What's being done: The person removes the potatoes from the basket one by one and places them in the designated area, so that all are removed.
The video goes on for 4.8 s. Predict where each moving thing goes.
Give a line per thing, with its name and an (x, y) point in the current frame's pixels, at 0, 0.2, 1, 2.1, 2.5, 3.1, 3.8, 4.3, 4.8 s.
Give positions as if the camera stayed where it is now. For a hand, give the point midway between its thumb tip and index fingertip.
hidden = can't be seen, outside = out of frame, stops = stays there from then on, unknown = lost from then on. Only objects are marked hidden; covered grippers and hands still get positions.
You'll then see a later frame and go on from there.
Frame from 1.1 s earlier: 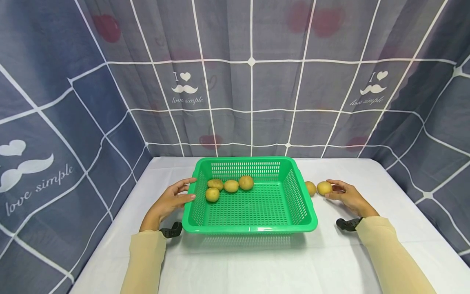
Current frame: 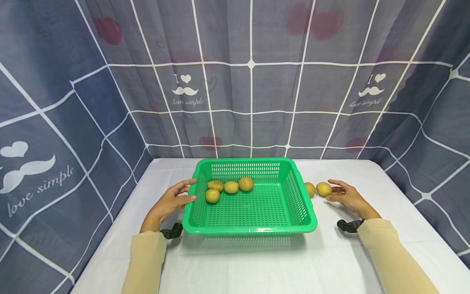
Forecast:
right hand: (329, 192) (330, 191) (324, 184) (305, 176) (296, 173) (282, 173) (269, 170) (260, 168) (249, 170)

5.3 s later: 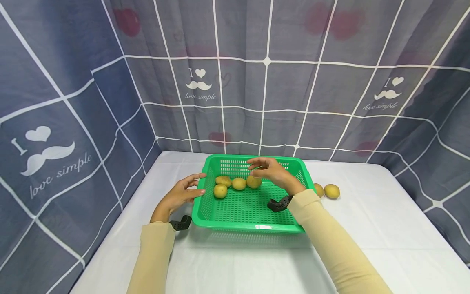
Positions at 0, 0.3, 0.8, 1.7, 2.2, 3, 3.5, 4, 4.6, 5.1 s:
round yellow potato: (220, 191) (220, 191) (220, 191) (220, 191) (220, 191) (220, 193) (220, 194) (219, 192) (219, 186) (222, 177)
right hand: (247, 169) (241, 171) (233, 176) (227, 181) (222, 186) (220, 193) (218, 195) (218, 193) (218, 187) (221, 176)

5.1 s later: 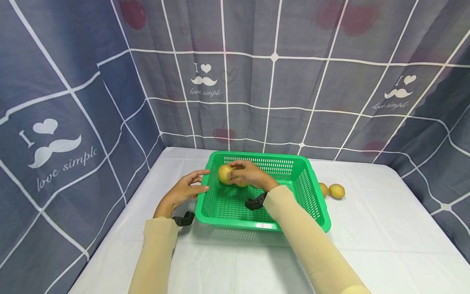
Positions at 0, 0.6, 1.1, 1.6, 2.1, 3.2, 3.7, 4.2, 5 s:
round yellow potato: (225, 174) (237, 159) (244, 155) (249, 157) (255, 158) (268, 154) (276, 155) (284, 155) (297, 162)
right hand: (225, 174) (237, 157) (243, 154) (249, 156) (254, 156) (270, 153) (277, 154) (286, 155) (299, 162)

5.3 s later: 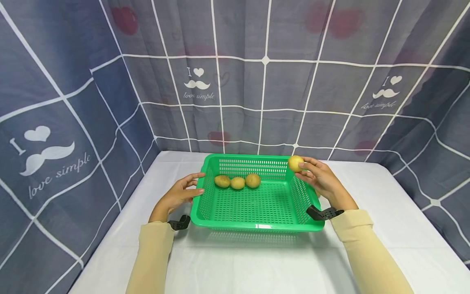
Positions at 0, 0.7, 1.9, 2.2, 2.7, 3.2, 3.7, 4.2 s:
round yellow potato: (296, 164) (310, 168) (334, 181) (339, 183) (348, 186) (349, 189) (347, 191) (346, 191)
right hand: (299, 164) (313, 169) (338, 181) (344, 184) (352, 187) (354, 190) stops

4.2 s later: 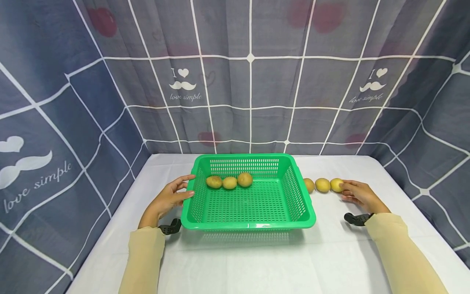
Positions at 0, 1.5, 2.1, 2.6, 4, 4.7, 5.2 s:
right hand: (343, 186) (348, 181) (341, 174) (332, 173) (297, 168) (282, 168) (272, 165)

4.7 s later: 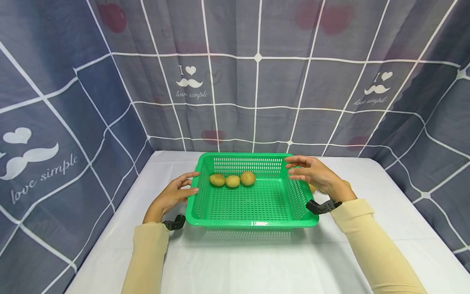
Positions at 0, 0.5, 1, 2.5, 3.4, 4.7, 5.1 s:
right hand: (286, 168) (277, 165) (267, 165) (252, 174) (246, 179) (250, 177) (251, 175)

